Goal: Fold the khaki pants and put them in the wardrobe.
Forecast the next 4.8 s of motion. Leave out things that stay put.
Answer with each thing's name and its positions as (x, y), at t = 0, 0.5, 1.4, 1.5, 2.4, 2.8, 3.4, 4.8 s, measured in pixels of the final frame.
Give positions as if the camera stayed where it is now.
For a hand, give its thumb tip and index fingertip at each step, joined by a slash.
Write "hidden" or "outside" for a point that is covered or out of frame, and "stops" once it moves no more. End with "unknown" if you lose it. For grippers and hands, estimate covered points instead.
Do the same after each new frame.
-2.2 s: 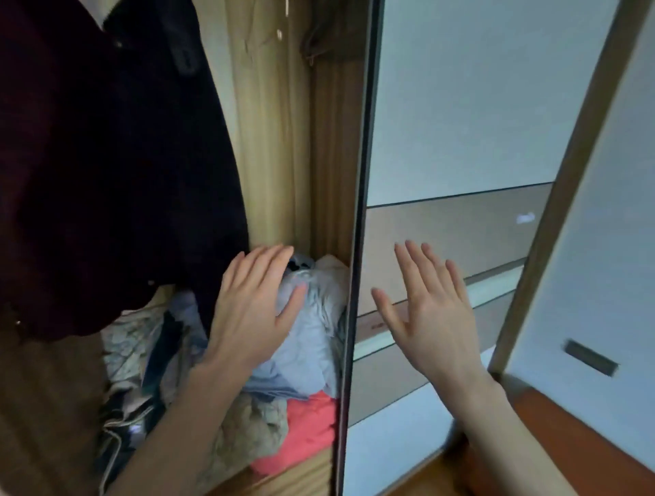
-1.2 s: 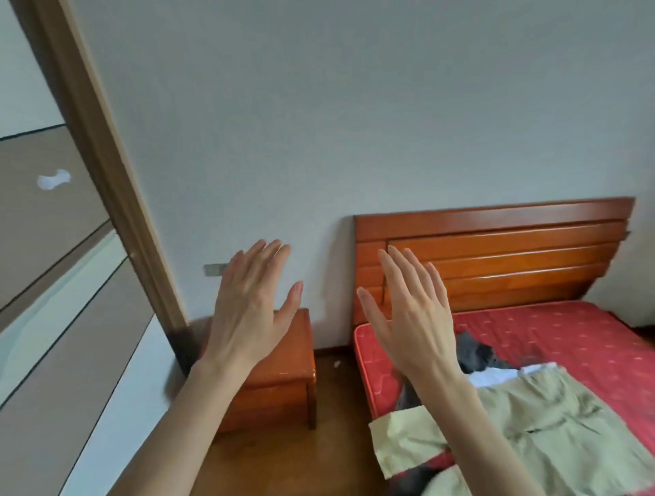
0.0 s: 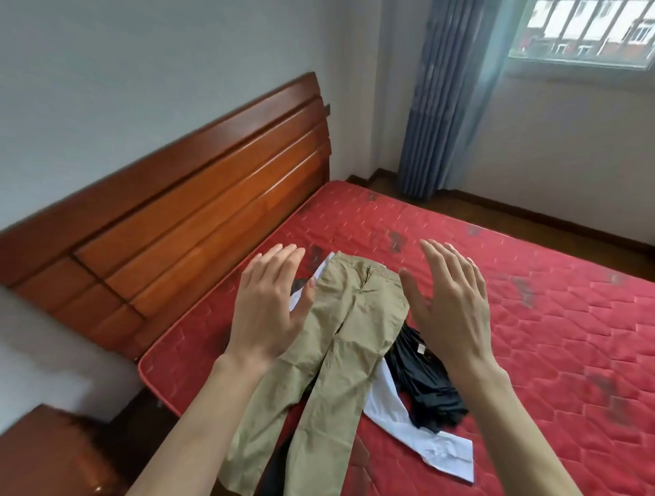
khaki pants: (333, 353) (333, 353) (333, 353) (333, 353) (353, 306) (355, 289) (357, 228) outside
left hand: (310, 278)/(300, 251) (338, 252)/(335, 237) (343, 264)/(342, 258) (344, 266)/(343, 262) (340, 261)/(334, 252) (341, 255)/(339, 253) (349, 200)/(335, 214) outside
right hand: (407, 272)/(426, 243) (410, 254)/(429, 242) (394, 278)/(406, 274) (395, 280)/(407, 277) (403, 290)/(406, 291) (403, 270)/(403, 273) (414, 211)/(412, 213) outside

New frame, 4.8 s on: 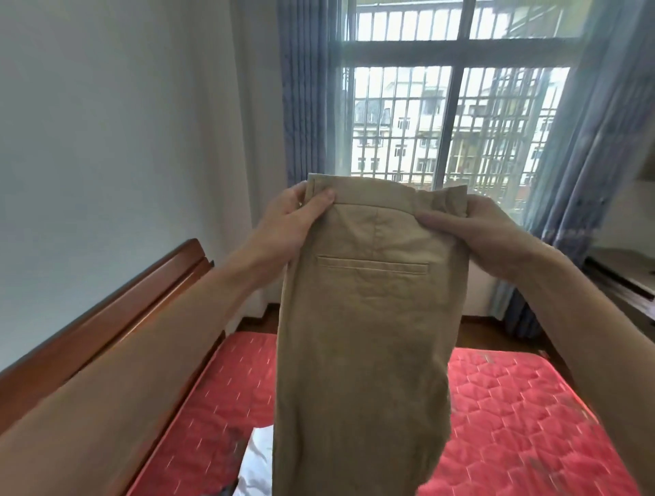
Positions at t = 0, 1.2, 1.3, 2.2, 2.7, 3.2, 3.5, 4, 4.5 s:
khaki pants: (368, 332) (411, 260) (414, 310) outside outside outside outside outside outside
left hand: (334, 190)/(344, 191) (373, 228)/(367, 233) (377, 288)/(381, 288) outside outside outside outside outside outside
right hand: (423, 220)/(416, 213) (434, 223)/(440, 241) (445, 298)/(437, 296) outside outside outside outside outside outside

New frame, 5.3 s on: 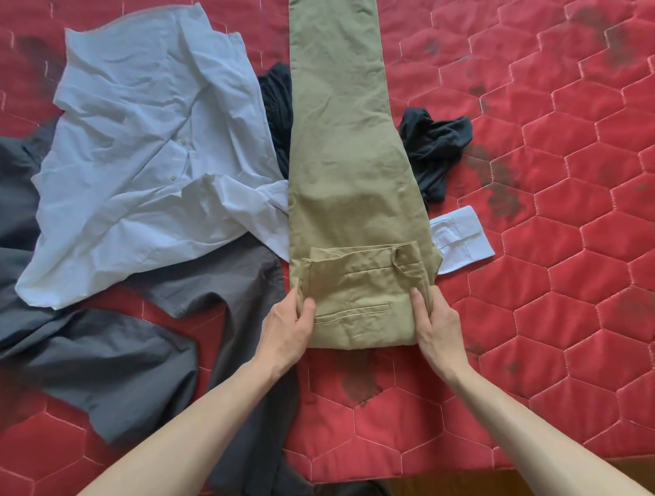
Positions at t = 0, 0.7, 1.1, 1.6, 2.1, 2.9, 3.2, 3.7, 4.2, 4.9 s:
khaki pants: (353, 210) (352, 201) (353, 198) (353, 200) (355, 197) (363, 229) (364, 226) (356, 210) (357, 203) (354, 200)
left hand: (309, 295)/(311, 305) (310, 269)/(299, 283) (348, 295)/(333, 259) (352, 294)/(337, 251) (295, 324)/(325, 282) (300, 368)/(310, 366) (307, 291)/(317, 293) (311, 266)/(298, 241) (335, 273)/(318, 225) (333, 323)/(347, 249)
right hand: (416, 291)/(414, 302) (412, 267)/(421, 286) (376, 288)/(385, 250) (375, 283)/(394, 245) (402, 337)/(394, 281) (450, 385)/(447, 356) (451, 312)/(447, 302) (424, 233)/(415, 236) (387, 261)/(402, 222) (364, 307)/(375, 242)

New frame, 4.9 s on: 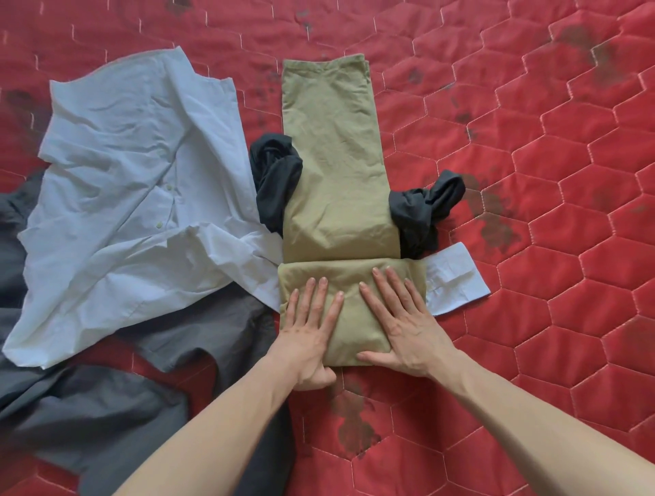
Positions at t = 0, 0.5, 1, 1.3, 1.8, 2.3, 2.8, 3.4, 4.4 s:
khaki pants: (343, 240) (344, 240) (338, 210) (338, 183) (336, 180) (335, 175) (337, 178) (362, 151) outside
left hand: (327, 369)/(337, 291) (312, 362)/(334, 301) (306, 270)/(315, 269) (282, 194)/(289, 211) (283, 183)/(274, 196) (325, 209)/(312, 183) (323, 250)/(327, 190) (334, 211)/(348, 174) outside
right hand: (357, 352)/(366, 283) (417, 363)/(387, 312) (420, 291)/(440, 253) (410, 205)/(416, 199) (395, 159)/(405, 155) (357, 195)/(364, 174) (346, 243)/(352, 197) (407, 194)/(391, 180) outside

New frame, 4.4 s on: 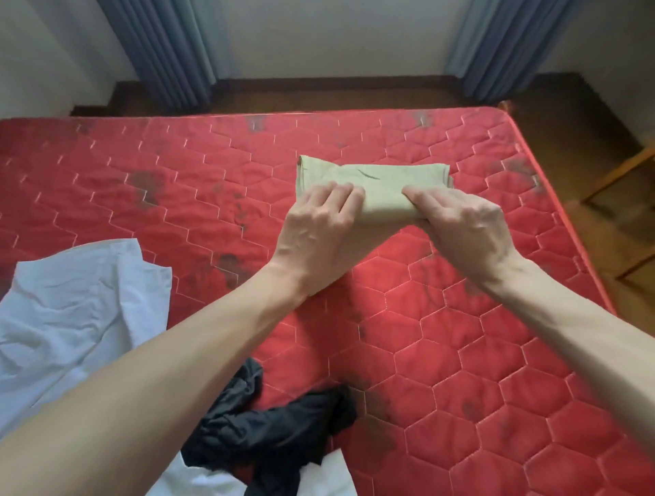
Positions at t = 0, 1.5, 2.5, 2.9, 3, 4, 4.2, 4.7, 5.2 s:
khaki pants: (370, 205) (380, 405) (362, 327) (354, 321) (354, 320) (349, 328) (336, 339) outside hidden
left hand: (341, 212)/(347, 197) outside/(368, 444) (324, 314)/(317, 315) (315, 307)/(306, 308) (315, 308)/(293, 303) (317, 303)/(309, 299) (295, 308)/(289, 302) outside/(82, 417) unknown
right hand: (422, 208)/(416, 189) (422, 492)/(415, 422) (399, 312)/(404, 307) (388, 302)/(402, 298) (389, 300)/(410, 281) (373, 305)/(374, 307) (369, 311)/(368, 318) outside unknown

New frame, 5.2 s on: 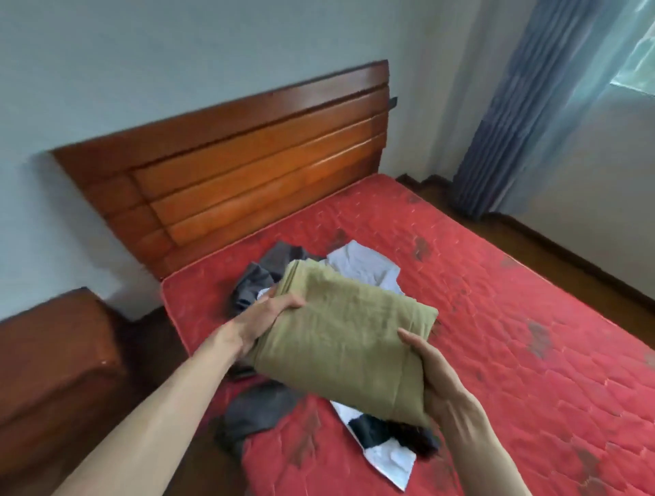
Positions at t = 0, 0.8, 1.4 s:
khaki pants: (346, 343) outside outside
left hand: (309, 302)/(315, 293) outside outside
right hand: (383, 344)/(371, 344) outside/(0, 293) outside

